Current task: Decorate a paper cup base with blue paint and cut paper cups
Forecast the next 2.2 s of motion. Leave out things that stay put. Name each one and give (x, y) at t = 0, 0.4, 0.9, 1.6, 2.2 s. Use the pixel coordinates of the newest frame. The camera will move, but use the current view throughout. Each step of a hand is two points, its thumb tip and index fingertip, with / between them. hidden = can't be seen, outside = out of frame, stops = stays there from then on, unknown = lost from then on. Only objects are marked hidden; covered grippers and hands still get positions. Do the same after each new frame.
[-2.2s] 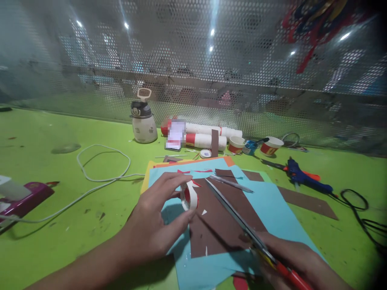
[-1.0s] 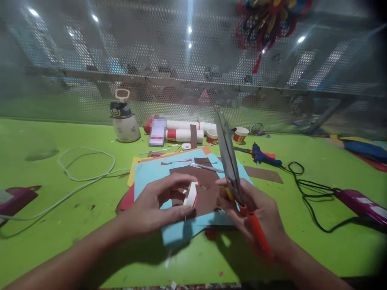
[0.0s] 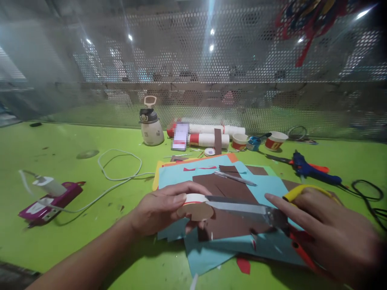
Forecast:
large scissors with red and yellow handles: (275, 217) (272, 213) (273, 214) (273, 214) (269, 211)
left hand: (185, 197)/(209, 198) (190, 198)/(210, 199) (192, 199)/(212, 201) (191, 196)/(212, 197) (192, 188)/(209, 202)
right hand: (292, 217)/(272, 196) (288, 215)/(268, 193) (289, 218)/(270, 193) (282, 217)/(266, 194) (285, 213)/(259, 194)

